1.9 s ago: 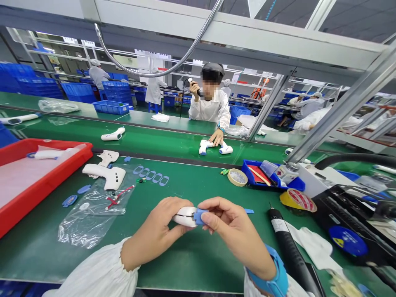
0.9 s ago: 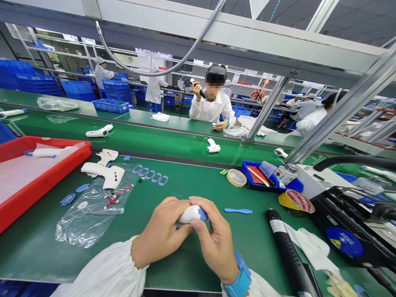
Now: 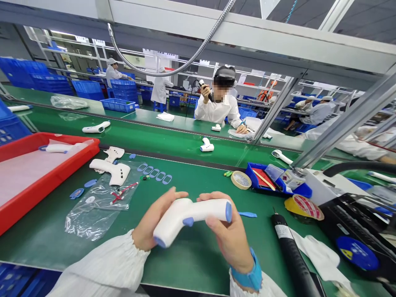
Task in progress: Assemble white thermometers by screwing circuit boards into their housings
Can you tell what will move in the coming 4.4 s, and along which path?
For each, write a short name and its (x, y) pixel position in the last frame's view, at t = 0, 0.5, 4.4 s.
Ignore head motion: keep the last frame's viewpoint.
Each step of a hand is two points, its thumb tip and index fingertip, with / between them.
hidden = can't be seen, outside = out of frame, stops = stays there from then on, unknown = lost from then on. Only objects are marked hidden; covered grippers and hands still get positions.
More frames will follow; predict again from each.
white and blue thermometer: (189, 214) (178, 238) (189, 221)
black electric screwdriver: (293, 257) (293, 257) (316, 224)
left hand: (176, 188)/(188, 195) (180, 191)/(179, 226) (209, 221)/(214, 211)
right hand: (205, 215)/(210, 196) outside outside/(294, 188)

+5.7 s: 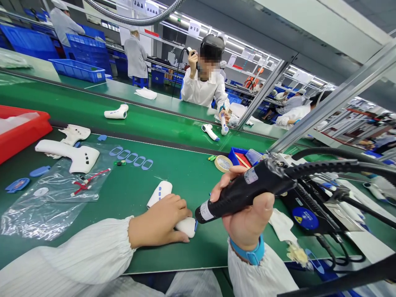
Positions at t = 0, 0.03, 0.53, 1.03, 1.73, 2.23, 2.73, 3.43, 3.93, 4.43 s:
white and blue thermometer: (170, 206) (170, 206) (170, 206) (171, 207) (173, 204) (173, 191) (173, 192) (159, 199) (157, 200) (154, 185)
black electric screwdriver: (244, 191) (244, 191) (232, 192) (298, 236) (264, 205) stops
pair of green batteries: (212, 158) (212, 158) (212, 158) (212, 158) (212, 158) hidden hidden (175, 174) (170, 164) hidden
left hand: (189, 241)/(192, 220) (189, 241)/(191, 220) (190, 240)/(188, 220) (190, 237)/(195, 218) (185, 161)/(186, 165) (181, 168)/(181, 171) (180, 162)/(180, 169) (172, 157)/(172, 166) (169, 155)/(170, 166) (157, 151)/(169, 164)
right hand: (269, 195)/(234, 172) (267, 195)/(234, 172) (249, 202)/(219, 182) (266, 261)/(268, 216) (232, 179)/(223, 174) (201, 157)/(202, 153) (201, 145)/(201, 142) (167, 162)/(171, 159) (171, 155)/(178, 146) (161, 157)/(147, 158)

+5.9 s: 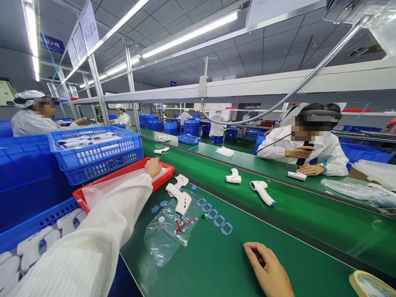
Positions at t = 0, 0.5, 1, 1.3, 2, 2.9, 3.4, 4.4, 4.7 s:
white and blue thermometer: (158, 172) (182, 188) (220, 214) (260, 242) (256, 246) (260, 252) outside outside outside
right hand: (246, 246)/(244, 249) (242, 239)/(241, 246) (246, 241)/(244, 245) (281, 286)/(272, 278) (280, 293)/(277, 296) outside unknown

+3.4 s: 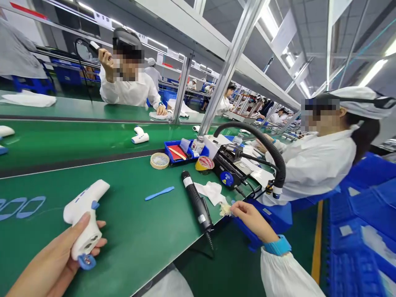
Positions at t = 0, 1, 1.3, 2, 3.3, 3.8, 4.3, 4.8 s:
white and blue thermometer: (87, 219) (116, 216) (114, 223) (115, 223) (95, 226) (96, 224) (97, 223) (98, 215)
black electric screwdriver: (197, 201) (210, 167) (156, 166) (104, 178) (179, 215) (158, 197) stops
blue plastic pry tool: (160, 193) (160, 193) (160, 193) (160, 193) (160, 193) (158, 199) (148, 213) (140, 202)
blue battery cover: (87, 262) (145, 226) (142, 236) (142, 237) (137, 225) (140, 224) (140, 223) (138, 215)
left hand: (96, 220)/(100, 218) (137, 234)/(140, 218) (132, 243)/(139, 224) (134, 243)/(139, 222) (118, 235)/(128, 217) (130, 228)/(131, 214) (130, 227)/(127, 218) (133, 220)/(123, 212)
right hand: (232, 206)/(236, 214) (220, 171)/(218, 148) (183, 163)/(157, 158) (153, 174)/(135, 174) (196, 209)/(185, 212) (158, 198)/(158, 199) (142, 214)/(144, 217) (134, 207)/(136, 210)

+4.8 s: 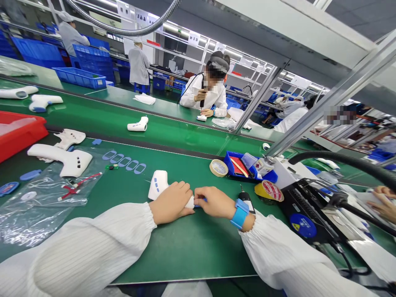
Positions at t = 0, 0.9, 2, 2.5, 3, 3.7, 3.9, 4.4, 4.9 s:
white and blue thermometer: (170, 192) (164, 185) (156, 218) (129, 213) (141, 220) (159, 213) stops
blue plastic pry tool: (200, 199) (206, 191) (218, 192) stops
white thermometer housing half: hidden hidden (163, 230) (173, 211) (181, 164) stops
blue battery cover: (200, 210) (199, 197) stops
left hand: (193, 211)/(186, 200) (189, 193)/(187, 181) (158, 243)/(154, 235) (116, 227)/(124, 225) (136, 255)/(146, 256) (162, 192)/(164, 198) (162, 194)/(164, 198) (162, 196)/(163, 199) (163, 199)/(164, 200)
right hand: (197, 201)/(198, 204) (208, 191)/(209, 196) (159, 229)/(159, 228) (170, 227)/(172, 231) (170, 209)/(169, 202) (187, 206)/(184, 198) (181, 215)/(180, 212) (181, 213)/(178, 214) (179, 212)/(177, 214)

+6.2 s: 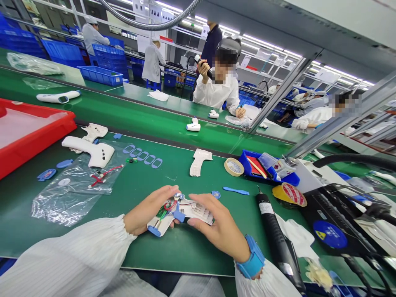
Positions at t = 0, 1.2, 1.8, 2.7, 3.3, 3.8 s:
white and blue thermometer: (179, 212) (175, 200) (183, 208) (187, 212) (191, 208) (184, 230)
white thermometer housing half: (200, 161) (199, 158) (182, 211) (185, 218) (189, 212) (186, 238)
left hand: (179, 185)/(181, 195) (175, 194)/(173, 186) (171, 189)/(181, 189) (193, 224)/(189, 196) (187, 216)/(192, 198) (182, 241)/(202, 216)
right hand: (192, 218)/(190, 197) (205, 167)/(205, 159) (215, 207)/(204, 211) (192, 221)/(191, 196) (202, 203)/(196, 195) (186, 226)/(181, 224)

